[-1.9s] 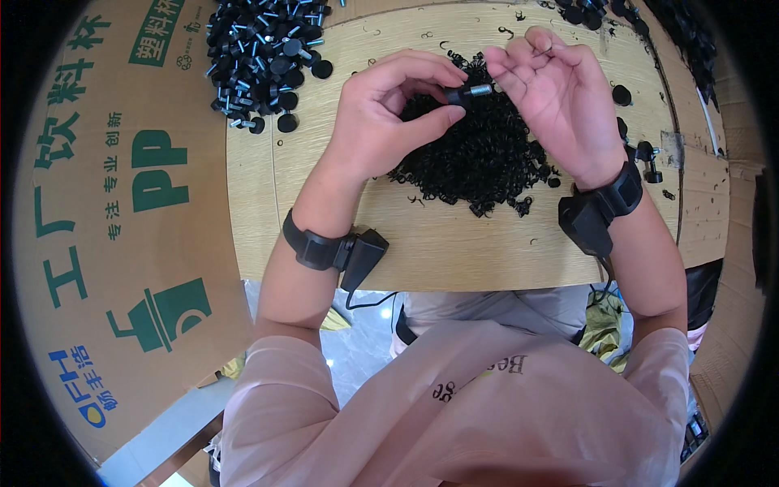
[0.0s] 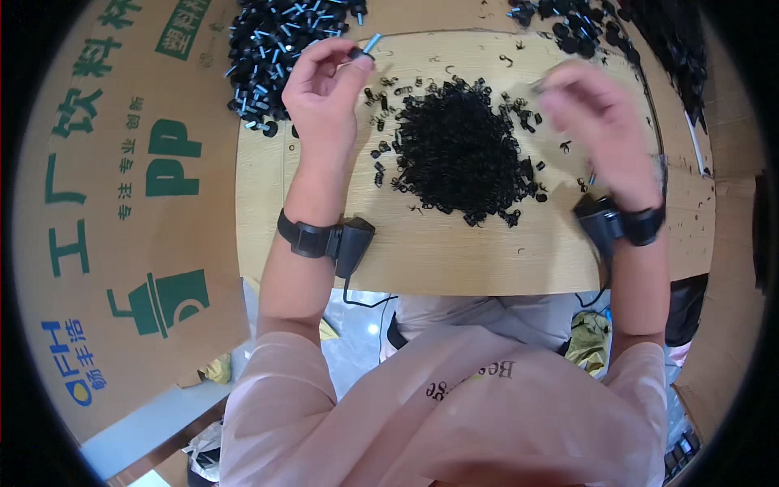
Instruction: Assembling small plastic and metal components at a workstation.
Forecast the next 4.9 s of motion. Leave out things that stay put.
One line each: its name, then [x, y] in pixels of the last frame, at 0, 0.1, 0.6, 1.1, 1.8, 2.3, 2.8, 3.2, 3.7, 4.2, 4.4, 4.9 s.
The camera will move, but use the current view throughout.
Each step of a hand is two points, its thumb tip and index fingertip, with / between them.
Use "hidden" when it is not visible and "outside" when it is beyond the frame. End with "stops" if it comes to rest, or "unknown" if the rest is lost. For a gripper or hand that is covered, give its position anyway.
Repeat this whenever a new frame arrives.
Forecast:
black knob with threaded metal stud: [363, 52] [312, 41] [253, 61] [267, 75] hidden hidden hidden hidden hidden hidden hidden hidden
black knob with threaded metal stud: [610, 123] [610, 123] [610, 123] [612, 119] [477, 98] [467, 102] [462, 111] [462, 113] [471, 113] [467, 114] [466, 115] [469, 120]
left hand: [364, 64]/[354, 43] [315, 50]/[305, 34] [265, 54]/[255, 51] [278, 69]/[271, 64] [453, 111]/[451, 63] [459, 123]/[457, 94] [456, 126]/[454, 100] [455, 129]/[456, 101] [453, 127]/[471, 96] [456, 126]/[454, 104] [458, 128]/[451, 109] [461, 135]/[461, 108]
right hand: [598, 83]/[584, 68] [504, 131]/[487, 109] [587, 151]/[606, 172] [628, 135]/[629, 117] [496, 109]/[495, 87] [488, 117]/[479, 92] [484, 122]/[473, 104] [483, 124]/[473, 107] [498, 104]/[482, 105] [488, 119]/[468, 101] [485, 123]/[467, 103] [487, 120]/[474, 110]

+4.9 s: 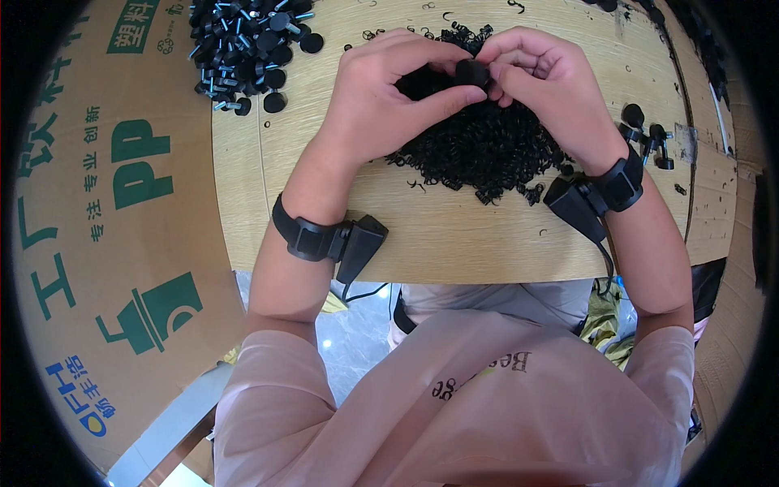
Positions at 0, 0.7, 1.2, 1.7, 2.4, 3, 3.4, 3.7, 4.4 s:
left hand: [464, 91]/[461, 59] [453, 84]/[468, 47] [458, 81]/[458, 52] [458, 79]/[453, 53] [461, 97]/[480, 63] [454, 78]/[460, 47] [465, 97]/[475, 62] [460, 93]/[481, 65] [451, 83]/[468, 51]
right hand: [495, 72]/[478, 61] [498, 65]/[478, 52] [494, 78]/[472, 58] [493, 81]/[473, 61] [494, 69]/[482, 68] [493, 81]/[473, 62] [491, 83]/[486, 79] [495, 68]/[483, 68] [491, 75]/[476, 66]

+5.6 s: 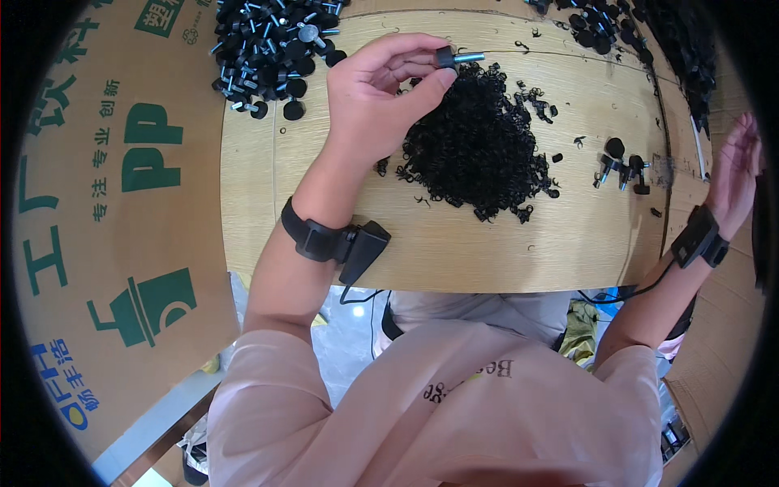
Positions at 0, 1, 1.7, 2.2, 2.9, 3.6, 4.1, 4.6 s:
black knob with threaded metal stud: [453, 57] [474, 86] [479, 101] [472, 107] [298, 14] [242, 46] hidden hidden
black knob with threaded metal stud: [635, 163] [635, 163] [635, 163] [635, 163] [635, 163] [635, 163] [635, 163] [644, 127]
left hand: [447, 77]/[440, 38] [470, 103]/[472, 71] [461, 121]/[470, 82] [454, 129]/[473, 92] [302, 18]/[283, 13] [266, 36]/[236, 32] [285, 22]/[295, 63] [330, 22]/[327, 74]

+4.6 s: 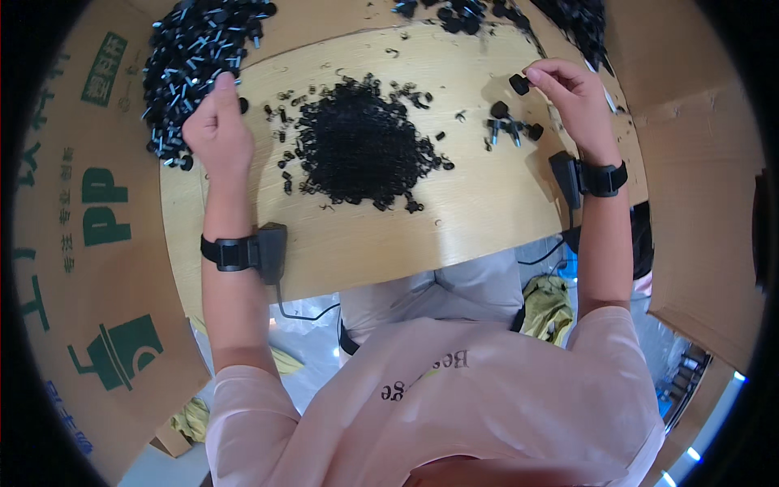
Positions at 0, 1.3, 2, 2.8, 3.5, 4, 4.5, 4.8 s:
black knob with threaded metal stud: [521, 83] [330, 103] [342, 103] [334, 96] [345, 104] [345, 106] [328, 91] [327, 103]
left hand: [227, 76]/[232, 120] [342, 105]/[328, 110] [346, 115]/[349, 88] [337, 110]/[339, 81] [341, 116]/[348, 90] [336, 122]/[344, 99] [328, 110]/[327, 80] [320, 118]/[327, 98]
right hand: [530, 75]/[525, 74] [347, 105]/[337, 105] [357, 80]/[345, 85] [350, 100]/[338, 87] [354, 101]/[350, 101] [356, 91]/[347, 97] stops

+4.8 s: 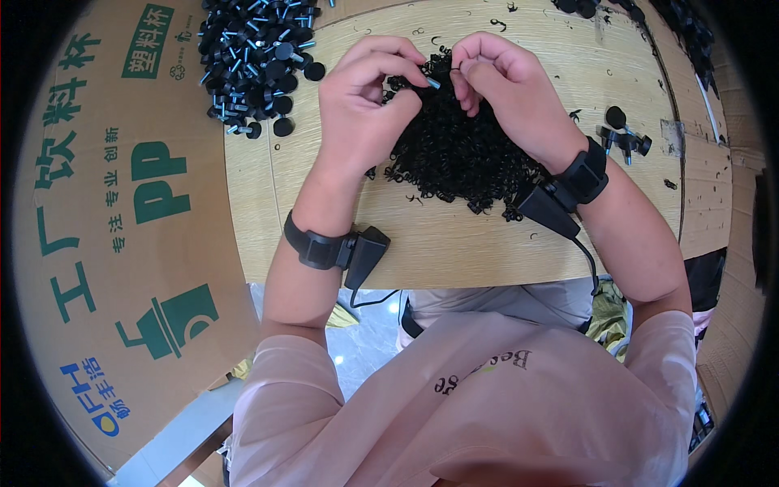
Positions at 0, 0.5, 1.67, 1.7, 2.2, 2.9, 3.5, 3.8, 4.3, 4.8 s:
black knob with threaded metal stud: [421, 77] [403, 72] [372, 78] [367, 75] [369, 73] [437, 58] [442, 51] [407, 33] [370, 24] [439, 48]
thin black plastic strand: [455, 68] [449, 61] [454, 50] [455, 50] [459, 36] hidden hidden [441, 43] [435, 21] hidden
left hand: [411, 92]/[421, 71] [401, 83]/[407, 63] [362, 79]/[363, 68] [358, 79]/[355, 66] [357, 73]/[362, 63] [421, 72]/[432, 36] [440, 63]/[434, 36] [413, 48]/[411, 21] [367, 38]/[369, 16] [430, 63]/[428, 32]
right hand: [461, 67]/[447, 69] [475, 59]/[458, 64] [511, 43]/[497, 43] [513, 42]/[499, 42] [540, 15]/[531, 17] [464, 73]/[445, 40] [471, 53]/[466, 50] [477, 48]/[472, 45] [496, 30]/[490, 24] [460, 64]/[454, 42]

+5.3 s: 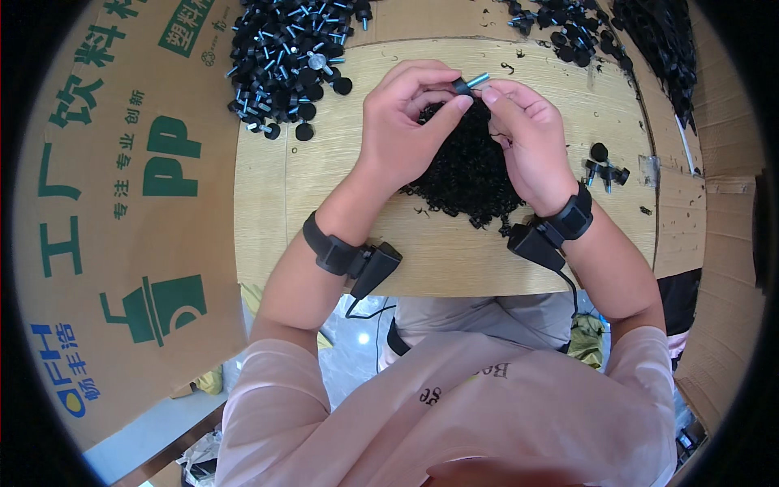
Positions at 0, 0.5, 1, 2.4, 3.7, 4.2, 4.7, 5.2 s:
black knob with threaded metal stud: [466, 86] [276, 52] [243, 91] hidden hidden hidden hidden hidden
black knob with threaded metal stud: [621, 175] [621, 175] [621, 175] [621, 175] [495, 102] [477, 109] [476, 117] [481, 126]
left hand: [461, 102]/[456, 73] [287, 55]/[269, 49] [255, 79]/[244, 83] [280, 56]/[270, 46] [466, 117]/[468, 80] [471, 123]/[471, 98] [472, 129]/[476, 104] [474, 138]/[486, 113]
right hand: [487, 95]/[475, 91] [479, 121]/[469, 119] [486, 126]/[460, 118] [495, 120]/[471, 111] [521, 116]/[517, 92] [496, 120]/[485, 106] [494, 118]/[485, 114] [496, 115]/[486, 114]

